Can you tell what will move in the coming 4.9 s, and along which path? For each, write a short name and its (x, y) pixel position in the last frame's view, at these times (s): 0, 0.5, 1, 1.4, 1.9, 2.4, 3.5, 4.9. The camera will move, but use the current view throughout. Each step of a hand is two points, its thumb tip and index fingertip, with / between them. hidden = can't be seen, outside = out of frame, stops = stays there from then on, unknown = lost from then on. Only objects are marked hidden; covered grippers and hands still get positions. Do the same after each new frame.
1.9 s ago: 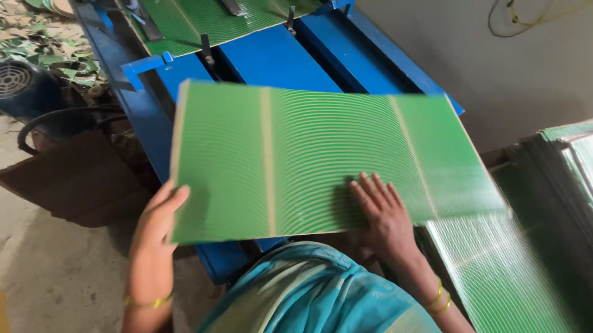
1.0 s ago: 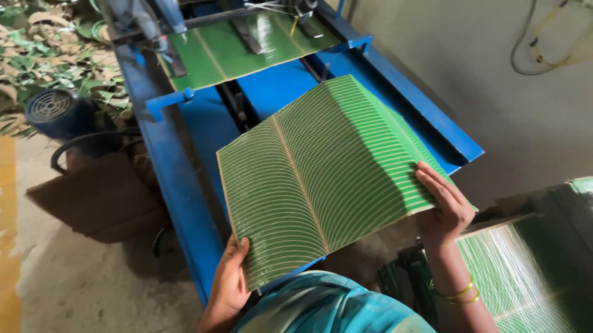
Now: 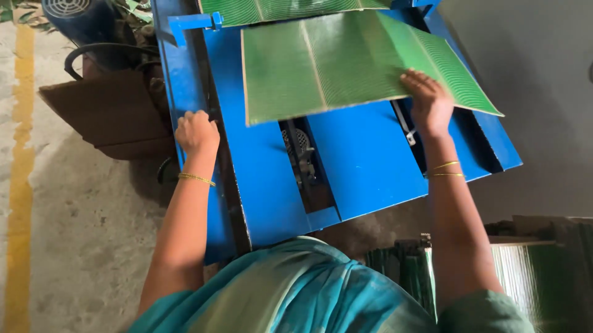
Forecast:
green leaf-print sheet: (361, 65) (364, 114) outside stops
green leaf-print sheet: (528, 287) (528, 287) (528, 287) (528, 287) (528, 287) outside (348, 177) (354, 84)
thin trimming strip: hidden (168, 155) (262, 62) outside hidden hidden hidden hidden
left hand: (214, 122)/(204, 117) (157, 228)/(160, 223) (215, 144)/(214, 136) (379, 30)/(375, 35) (419, 27)/(413, 17) (422, 233)/(420, 239) (194, 208)/(204, 198) (223, 139)/(215, 118)
right hand: (416, 87)/(405, 77) (402, 164)/(381, 150) (433, 205)/(428, 187) (463, 254)/(466, 234) (406, 289)/(443, 246) (434, 258)/(438, 250) (393, 223)/(386, 186) (407, 109)/(395, 86)

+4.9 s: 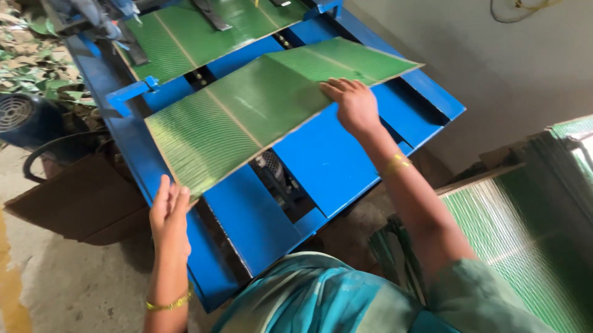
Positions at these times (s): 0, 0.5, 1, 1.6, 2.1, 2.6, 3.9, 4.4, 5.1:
green leaf-print sheet: (278, 102) (299, 111) (178, 81) stops
green leaf-print sheet: (519, 259) (519, 259) (519, 259) (519, 259) outside outside outside outside outside
left hand: (184, 191)/(170, 175) (252, 198)/(241, 190) (258, 238)/(244, 227) (285, 315)/(293, 289) outside (320, 287)/(345, 270) (221, 267)/(232, 240) (267, 306)/(281, 285) (241, 277)/(239, 253)
right hand: (342, 102)/(323, 85) (348, 138)/(332, 119) (388, 184)/(392, 160) (508, 259)/(543, 263) (479, 286)/(496, 278) outside (465, 290)/(453, 271) (505, 278)/(507, 262) (473, 244)/(439, 223)

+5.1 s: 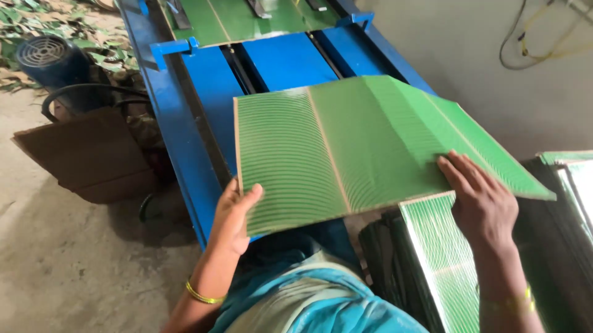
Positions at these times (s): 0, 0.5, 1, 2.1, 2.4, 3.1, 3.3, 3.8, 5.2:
green leaf-print sheet: (375, 148) (303, 100) (298, 115) (240, 16) stops
green leaf-print sheet: (459, 268) (459, 268) (459, 268) (483, 294) (449, 279) (343, 184) (342, 177) (314, 168) (288, 95)
left hand: (259, 188)/(258, 172) (223, 138)/(215, 122) (237, 186)/(244, 173) (345, 204)/(343, 197) (320, 193)/(336, 211) (211, 206)/(225, 196) (209, 207)/(221, 195) (208, 201)/(218, 186) (196, 185)/(188, 165)
right hand: (466, 179)/(441, 158) (361, 111)/(345, 98) (344, 157)/(331, 141) (426, 249)/(445, 232) (393, 243)/(403, 220) (354, 266)/(358, 216) (385, 225)/(380, 196) (384, 201)/(370, 184) (366, 120)/(353, 108)

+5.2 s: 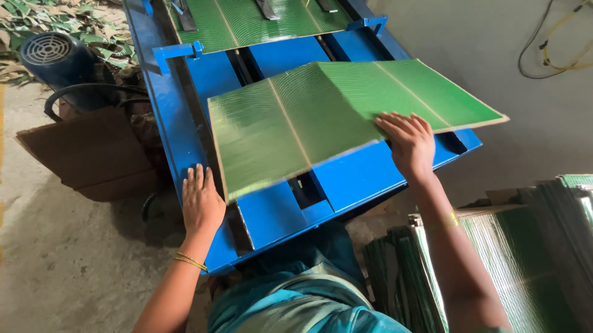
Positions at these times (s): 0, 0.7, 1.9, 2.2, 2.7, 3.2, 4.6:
green leaf-print sheet: (338, 116) (309, 109) (272, 31) stops
green leaf-print sheet: (519, 273) (519, 273) (519, 273) outside (534, 314) (532, 330) (413, 256)
left hand: (213, 189)/(206, 168) (211, 186)/(202, 162) (355, 245)/(364, 228) (382, 239)/(378, 224) (403, 254)/(401, 257) (413, 267)/(412, 268) (308, 295)/(312, 280)
right hand: (392, 131)/(379, 118) (356, 142)/(337, 128) (480, 279)/(508, 268) (450, 305)/(476, 280) (448, 309)/(462, 285) (458, 313)/(469, 287) (462, 244)/(449, 232)

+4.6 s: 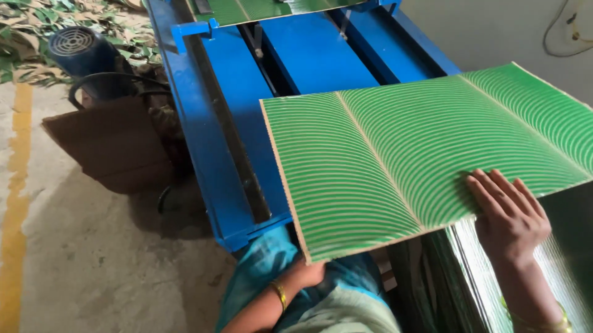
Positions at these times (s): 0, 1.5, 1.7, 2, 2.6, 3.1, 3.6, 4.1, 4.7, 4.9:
green leaf-print sheet: (422, 157) (337, 78) outside stops
green leaf-print sheet: (561, 264) (561, 264) (561, 264) (561, 264) (561, 264) (471, 269) (456, 261) (462, 259) (426, 194) (419, 179)
green leaf-print sheet: hidden hidden hidden hidden hidden hidden (482, 261) (477, 269) (446, 292) (446, 292)
right hand: (478, 187)/(463, 177) (377, 140)/(356, 124) (391, 167)/(380, 148) (486, 213)/(510, 190) (512, 251)/(547, 239) (444, 269)/(474, 238) (393, 250)/(411, 208) (406, 248)/(430, 215) (438, 284)/(417, 231) (479, 217)/(458, 195)

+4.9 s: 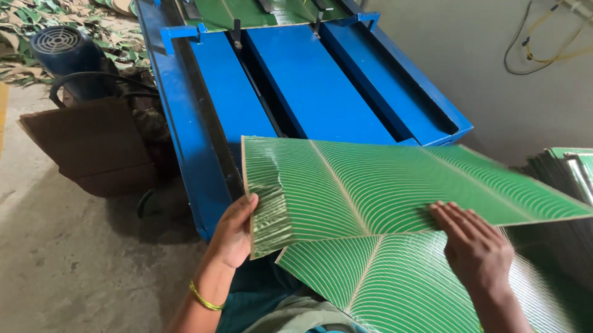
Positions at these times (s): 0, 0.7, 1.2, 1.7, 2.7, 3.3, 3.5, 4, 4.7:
green leaf-print sheet: (398, 190) (374, 115) (307, 63) (319, 92) (313, 49) stops
green leaf-print sheet: (417, 282) (419, 251) (404, 225) (411, 232) (365, 160) (377, 141) (357, 161) (347, 171) (348, 172)
left hand: (250, 195)/(268, 194) (308, 259)/(316, 252) (306, 253)/(315, 250) (309, 249)/(314, 243) (229, 216)/(240, 201) (215, 177)/(217, 170) (209, 174)/(212, 169) (222, 184)/(216, 186) (222, 184)/(218, 183)
right hand: (452, 227)/(433, 206) (440, 130)/(424, 120) (346, 85)/(333, 78) (353, 135)/(343, 128) (414, 199)/(409, 173) (412, 165)/(410, 164) (403, 182)/(397, 171) (398, 188)/(397, 174) (402, 191)/(395, 174)

